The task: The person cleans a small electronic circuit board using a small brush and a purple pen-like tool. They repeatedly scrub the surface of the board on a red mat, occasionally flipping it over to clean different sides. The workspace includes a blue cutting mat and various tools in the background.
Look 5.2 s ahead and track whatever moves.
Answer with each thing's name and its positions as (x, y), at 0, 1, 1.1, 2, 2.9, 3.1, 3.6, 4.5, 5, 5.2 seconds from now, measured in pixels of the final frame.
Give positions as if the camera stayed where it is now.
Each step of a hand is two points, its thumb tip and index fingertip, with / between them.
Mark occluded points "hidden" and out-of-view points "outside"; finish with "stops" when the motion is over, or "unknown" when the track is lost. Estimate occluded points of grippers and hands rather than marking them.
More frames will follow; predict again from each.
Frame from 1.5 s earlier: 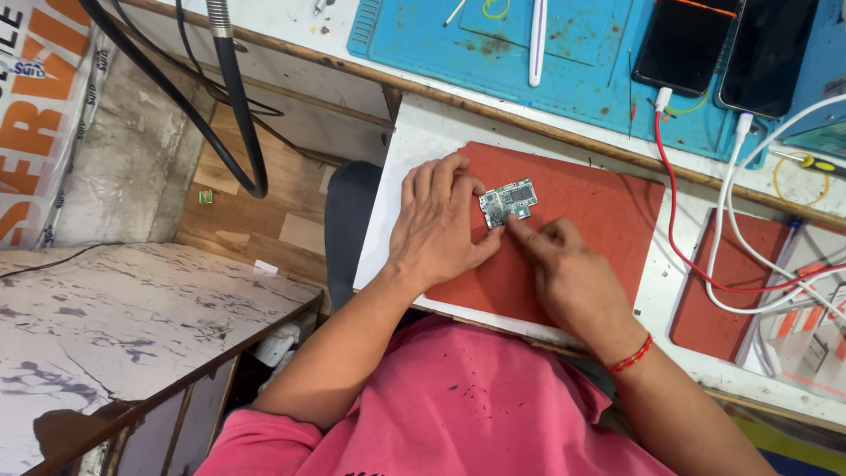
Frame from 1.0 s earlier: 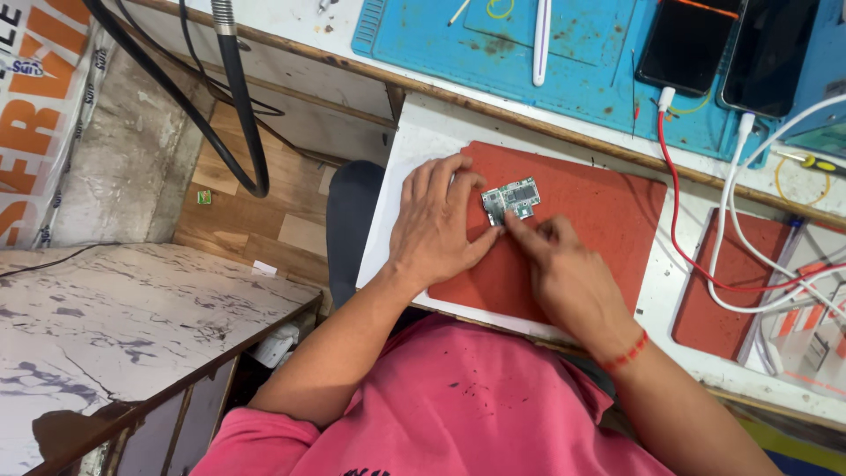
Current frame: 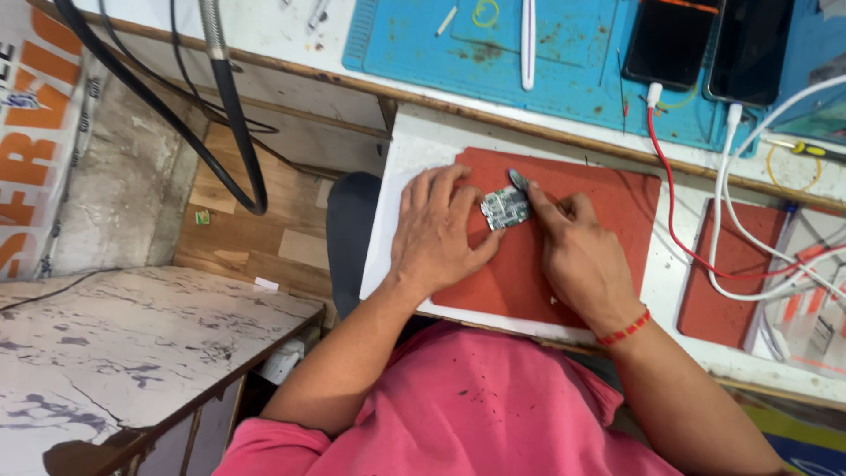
purple toothbrush: (526, 186) (506, 220) (506, 223) (489, 246) (468, 243) (461, 228) (466, 249) (466, 237) (463, 220) (475, 244)
left hand: (495, 233)/(475, 198) (497, 233)/(481, 189) (495, 234)/(480, 191) (483, 231)/(488, 219) (463, 272)/(470, 239) (445, 258)/(463, 217) (449, 270)/(463, 243) (463, 247)/(465, 234) (462, 230)/(458, 219) (466, 259)/(472, 241)
right hand: (555, 236)/(530, 193) (551, 249)/(515, 211) (548, 259)/(514, 221) (495, 267)/(503, 230) (528, 225)/(530, 180) (516, 225)/(534, 186) (526, 217)/(525, 188) stops

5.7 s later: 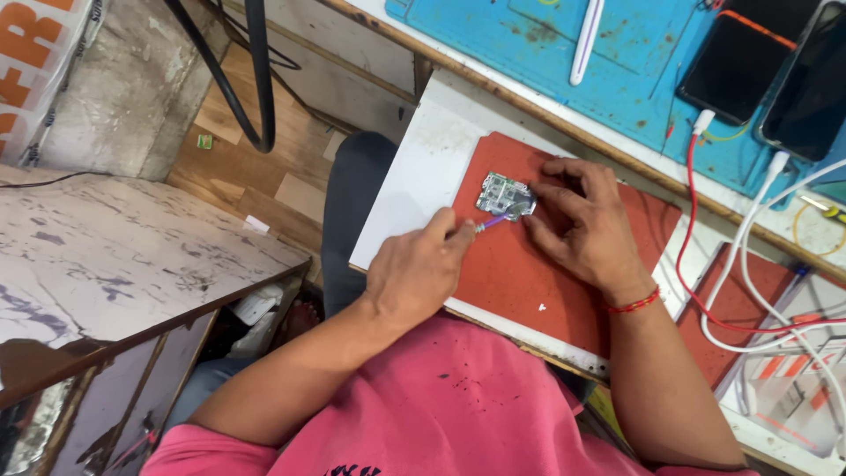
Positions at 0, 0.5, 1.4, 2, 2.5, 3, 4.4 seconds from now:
purple toothbrush: (469, 230) (466, 234) (484, 248) (486, 240) (491, 243) (492, 234) (450, 204)
left hand: (461, 241)/(470, 223) (443, 257)/(462, 226) (460, 280)/(481, 238) (464, 268)/(481, 229) (467, 274)/(489, 237) (468, 266)/(495, 226) (432, 234)/(451, 201)
right hand: (534, 220)/(535, 182) (533, 218)/(539, 187) (534, 214)/(542, 183) (532, 220)/(538, 188) (533, 217)/(551, 171) (527, 222)/(537, 185) (530, 226)/(526, 187)

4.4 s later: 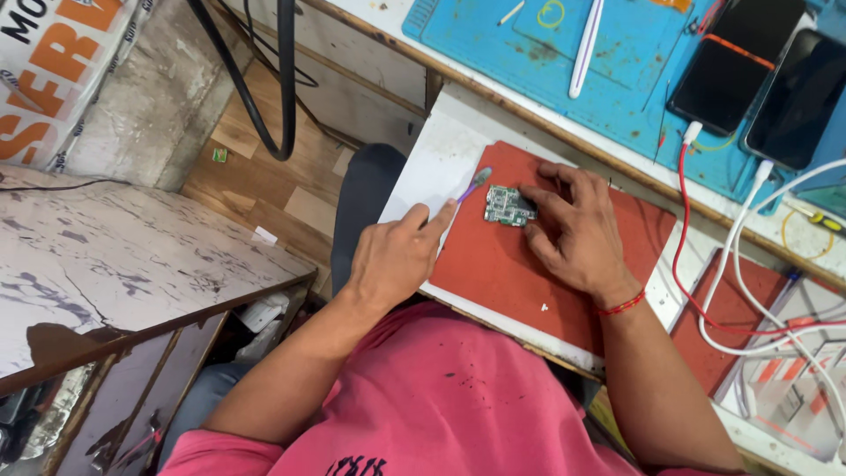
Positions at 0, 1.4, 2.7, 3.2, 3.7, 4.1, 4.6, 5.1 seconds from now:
small green circuit board: (510, 206) (505, 196) (506, 194) (513, 195) (507, 194) (503, 199) (503, 198) (502, 188)
purple toothbrush: (451, 206) (457, 204) (460, 219) (474, 227) (468, 225) (472, 234) (456, 220) (474, 227)
left hand: (434, 235)/(451, 203) (446, 226)/(456, 200) (444, 241)/(458, 217) (452, 245)/(471, 220) (443, 240)/(464, 219) (454, 248)/(470, 227) (438, 241)/(455, 213) (450, 246)/(470, 217)
right hand: (527, 227)/(523, 190) (520, 222)/(523, 185) (533, 216)/(527, 188) (537, 212)/(533, 185) (533, 213)/(529, 183) (531, 211)/(527, 185) (526, 216)/(525, 184) (505, 210)/(525, 176)

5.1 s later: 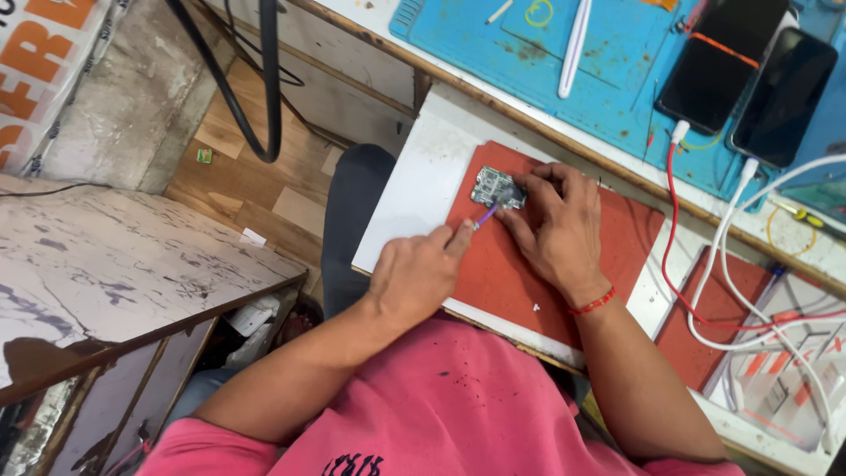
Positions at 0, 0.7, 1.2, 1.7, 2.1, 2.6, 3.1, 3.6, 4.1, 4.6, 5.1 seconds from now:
purple toothbrush: (472, 229) (452, 215) (462, 220) (455, 213) (458, 227) (512, 248) (549, 236) (562, 239) (557, 220) (517, 210) (504, 208)
left hand: (449, 248)/(467, 220) (429, 244)/(445, 207) (442, 248)/(454, 211) (436, 239)/(447, 205) (444, 245)/(452, 214) (499, 262)/(516, 246) (453, 432)/(456, 388) (444, 380)/(439, 339) (528, 399)/(534, 352) (497, 222)/(478, 181) (492, 224)/(470, 186)
right hand: (502, 211)/(520, 178) (503, 216)/(514, 180) (503, 214)/(515, 177) (502, 219)/(513, 185) (503, 217)/(516, 181) (519, 247)/(499, 231) (537, 243)/(540, 233) (550, 245)/(553, 236) (560, 245)/(558, 196) (527, 252)/(517, 206) (533, 244)/(516, 199)

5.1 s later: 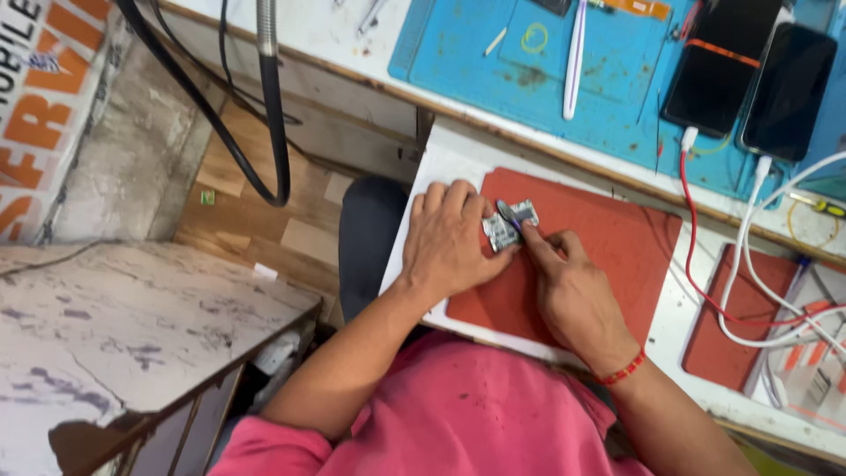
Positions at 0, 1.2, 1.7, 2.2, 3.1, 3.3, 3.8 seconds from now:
purple toothbrush: (520, 227) (528, 214) (516, 229) (516, 232) (531, 222) (507, 227) (535, 211)
right hand: (552, 261)/(531, 218) (555, 264)/(530, 217) (552, 278)/(525, 231) (555, 273)/(528, 226) (556, 278)/(528, 231) (552, 286)/(521, 236) (560, 260)/(536, 213)

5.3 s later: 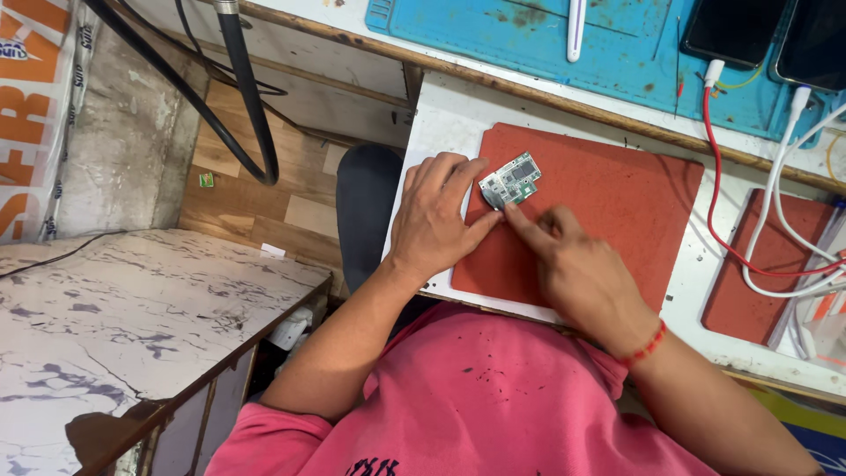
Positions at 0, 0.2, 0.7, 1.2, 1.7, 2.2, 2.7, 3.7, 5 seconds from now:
small green circuit board: (510, 180) (514, 182) (505, 258) (535, 197) (549, 157) (527, 170) (524, 178) (532, 177) (529, 184)
purple toothbrush: (501, 204) (497, 194) (508, 257) (555, 166) (559, 165) (535, 178) (524, 192) (539, 181) (524, 188)
left hand: (500, 217)/(486, 161) (499, 222)/(488, 163) (495, 290)/(480, 253) (524, 233)/(502, 192) (529, 207)/(506, 171) (518, 204)/(489, 167) (512, 215)/(488, 180) (522, 206)/(494, 170) (517, 220)/(495, 171)
right hand: (555, 251)/(516, 205) (542, 238)/(504, 195) (540, 298)/(506, 256) (588, 227)/(561, 177) (605, 223)/(574, 167) (578, 217)/(550, 167) (566, 226)/(536, 183) (577, 225)/(544, 182) (573, 239)/(532, 191)

